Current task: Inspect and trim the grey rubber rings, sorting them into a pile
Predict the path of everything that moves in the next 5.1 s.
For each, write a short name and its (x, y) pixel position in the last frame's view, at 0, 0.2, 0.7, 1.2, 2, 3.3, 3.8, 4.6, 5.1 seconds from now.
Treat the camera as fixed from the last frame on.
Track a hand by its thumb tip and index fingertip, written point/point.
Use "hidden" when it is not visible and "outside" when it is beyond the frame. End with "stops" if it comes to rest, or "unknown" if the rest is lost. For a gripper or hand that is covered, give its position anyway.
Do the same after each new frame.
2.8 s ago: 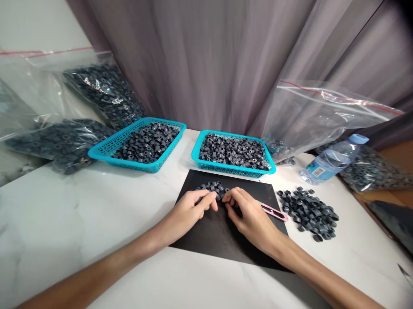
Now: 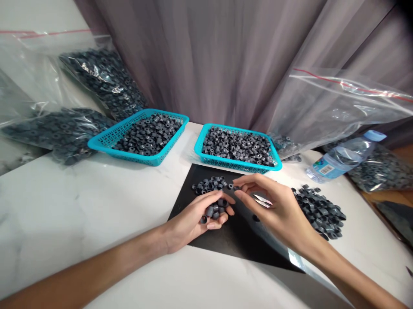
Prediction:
handful of grey rubber rings: (215, 210) (215, 211) (219, 218) (213, 214) stops
grey rubber ring: (231, 186) (231, 186) (231, 186) (231, 186) (231, 186) hidden (225, 197) (224, 200) (226, 203)
left hand: (227, 192)/(232, 202) (225, 190)/(230, 205) (224, 197)/(227, 218) (221, 190)/(224, 213) (225, 192)/(227, 217) (223, 195)/(226, 216) (222, 195)/(227, 210) (224, 193)/(226, 208) (226, 198)/(229, 209)
right hand: (239, 194)/(234, 187) (240, 196)/(231, 190) (230, 210)/(227, 209) (229, 212)/(227, 209) (237, 189)/(233, 179) (230, 202)/(216, 192) (230, 198)/(228, 195) (228, 200)/(228, 205) (231, 202)/(231, 208)

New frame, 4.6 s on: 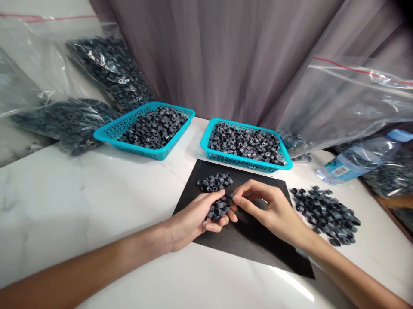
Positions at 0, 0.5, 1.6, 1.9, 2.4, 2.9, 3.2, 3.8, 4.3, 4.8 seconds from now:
left hand: (231, 190)/(233, 205) (234, 196)/(237, 207) (226, 194)/(234, 201) (227, 192)/(237, 209) (223, 195)/(232, 203) (226, 196)/(234, 205) (227, 196)/(236, 206) stops
right hand: (236, 197)/(235, 202) (239, 200)/(239, 206) (225, 216)/(219, 214) (252, 189)/(253, 187) (224, 231)/(213, 219) (219, 241)/(208, 222) (223, 239)/(215, 235) (239, 221)/(232, 208) (240, 219)/(237, 204) (246, 203)/(243, 193)

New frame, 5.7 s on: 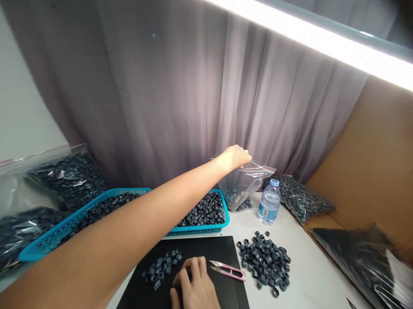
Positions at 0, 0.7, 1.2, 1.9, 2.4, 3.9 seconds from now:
left hand: (245, 167)/(244, 164) (248, 172)/(245, 170) (190, 245)/(191, 248) (180, 295)/(191, 278) (182, 296)/(189, 281) (181, 279)/(187, 266)
right hand: (181, 292)/(175, 285) (175, 299)/(172, 291) (184, 298)/(177, 298) (187, 292)/(178, 283) (187, 285)/(187, 284) (192, 279)/(192, 274)

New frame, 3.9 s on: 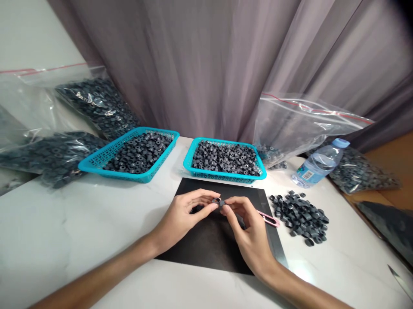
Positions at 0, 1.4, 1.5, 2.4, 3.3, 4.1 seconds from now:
left hand: (217, 206)/(221, 198) (218, 207)/(220, 200) (218, 208)/(219, 201) (220, 210)/(219, 204) (218, 211)/(220, 207) (220, 211)/(219, 202)

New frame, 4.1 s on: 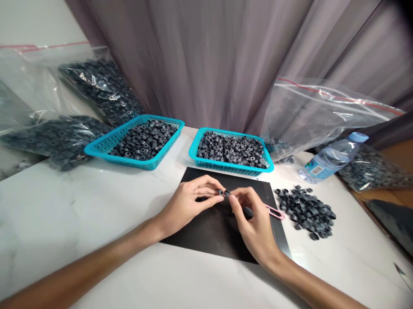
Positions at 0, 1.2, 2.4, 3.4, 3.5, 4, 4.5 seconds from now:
small bunch of grey rubber rings: hidden hidden hidden hidden hidden (209, 204) (190, 181)
left hand: (225, 199)/(224, 191) (223, 200)/(227, 193) (220, 200)/(227, 193) (226, 197)/(228, 192) (226, 196)/(229, 193) (218, 189)/(223, 200) (210, 184)/(200, 190)
right hand: (232, 197)/(230, 199) (229, 199)/(226, 198) (229, 199)/(229, 204) (232, 203)/(233, 199) (231, 204)/(232, 198) (231, 206)/(222, 190) (215, 219)/(202, 202)

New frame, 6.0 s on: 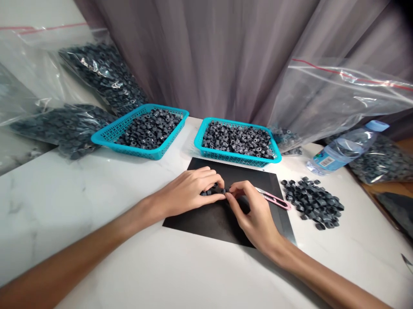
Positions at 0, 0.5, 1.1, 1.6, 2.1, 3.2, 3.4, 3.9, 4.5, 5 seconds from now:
small bunch of grey rubber rings: hidden hidden hidden hidden hidden (206, 183) (205, 181) (208, 181) (215, 194) (215, 194)
left hand: (226, 197)/(224, 195) (223, 196)/(222, 194) (227, 198)/(224, 192) (226, 192)/(226, 188) (225, 191)/(227, 187) (229, 183)/(231, 190) (229, 181)/(232, 188) (230, 178)/(228, 189) (225, 180)/(231, 193) (226, 180)/(231, 196)
right hand: (230, 196)/(230, 195) (232, 195)/(233, 193) (232, 194)/(235, 194) (235, 194)/(240, 192) (234, 193)/(235, 190) (235, 195)/(238, 193) (236, 196)/(239, 195) (238, 198)/(241, 197) (238, 202)/(234, 200) (237, 200)/(236, 198)

